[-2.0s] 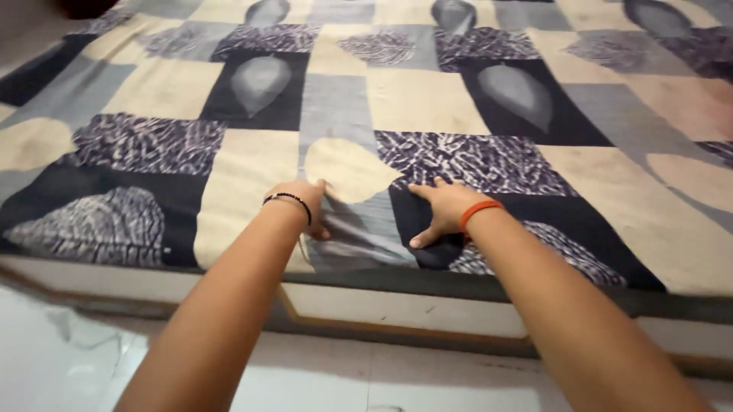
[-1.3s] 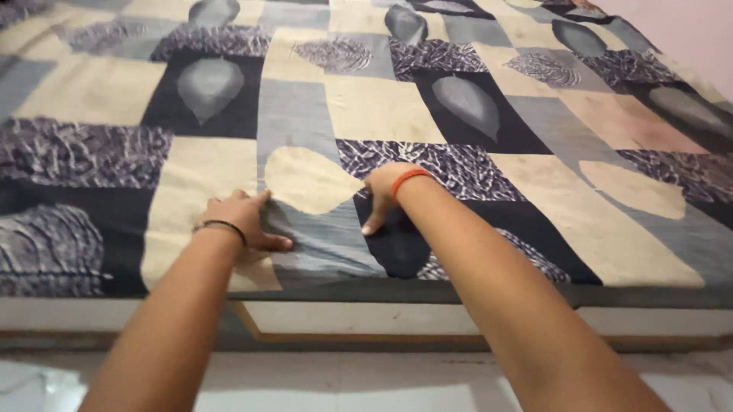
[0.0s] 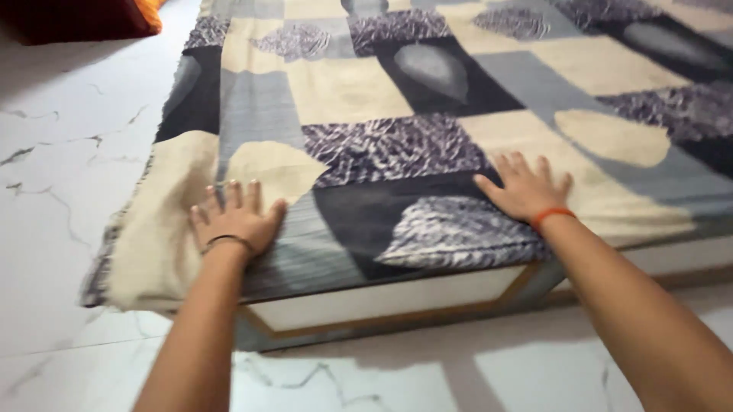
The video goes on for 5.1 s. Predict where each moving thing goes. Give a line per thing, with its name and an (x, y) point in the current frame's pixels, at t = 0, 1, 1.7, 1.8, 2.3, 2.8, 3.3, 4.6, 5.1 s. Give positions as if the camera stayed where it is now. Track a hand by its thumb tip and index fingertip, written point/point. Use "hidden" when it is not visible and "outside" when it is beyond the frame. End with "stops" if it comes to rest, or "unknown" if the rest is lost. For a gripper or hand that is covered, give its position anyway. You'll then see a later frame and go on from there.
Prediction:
leaf-patterned patchwork bedsheet: (435, 120) (406, 107) (405, 109) (410, 109) (415, 113) (412, 112) (411, 114) (420, 101) (430, 90)
left hand: (280, 204)/(250, 181) (254, 202)/(233, 191) (140, 257)/(104, 262) (136, 267)/(97, 272) (147, 278)/(133, 285) (143, 281)/(131, 276) (139, 302)/(149, 310) (179, 251)/(174, 239) (148, 246)/(154, 230)
right hand: (477, 185)/(499, 158) (281, 220)/(270, 193) (160, 322)/(156, 258) (171, 318)/(159, 272) (237, 306)/(234, 279) (222, 303)/(234, 284) (219, 334)/(217, 328) (353, 241)/(354, 222) (354, 254)/(350, 233)

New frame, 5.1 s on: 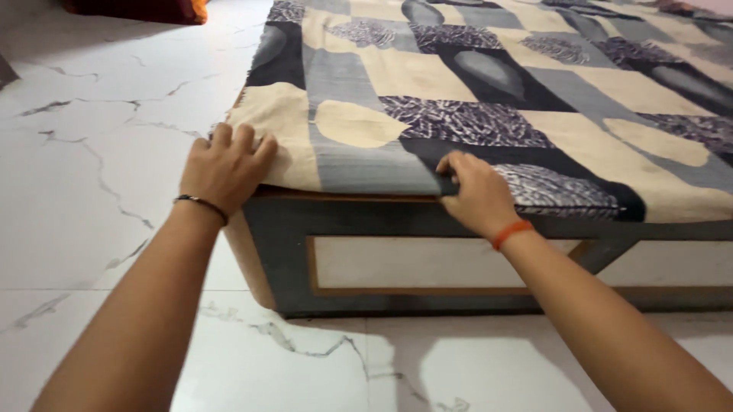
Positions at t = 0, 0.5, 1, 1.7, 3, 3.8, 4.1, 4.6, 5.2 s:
leaf-patterned patchwork bedsheet: (481, 92) (488, 110) (499, 112) (503, 108) (522, 66) (522, 66) (522, 66) (522, 66) (406, 55)
left hand: (254, 157)/(263, 143) (342, 201)/(345, 168) (507, 184)/(505, 185) (493, 209)/(507, 201) outside unknown
right hand: (442, 193)/(443, 172) (565, 232)/(558, 189) (599, 202)/(598, 178) (625, 241)/(621, 205) outside outside outside outside (353, 71)/(353, 77)

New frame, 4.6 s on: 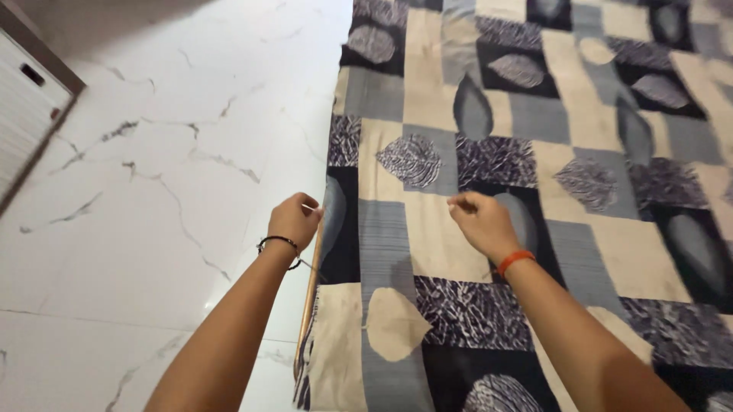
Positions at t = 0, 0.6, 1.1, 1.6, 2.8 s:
leaf-patterned patchwork bedsheet: (533, 183) (447, 215) (445, 221) (460, 223) (492, 285)
left hand: (318, 212)/(313, 208) (337, 224)/(322, 226) (326, 223)/(320, 228) (331, 275)/(311, 282) (296, 377)/(285, 367)
right hand: (454, 208)/(454, 202) (400, 230)/(398, 226) (394, 244)/(393, 241) (411, 254)/(410, 251) (446, 369)/(445, 360)

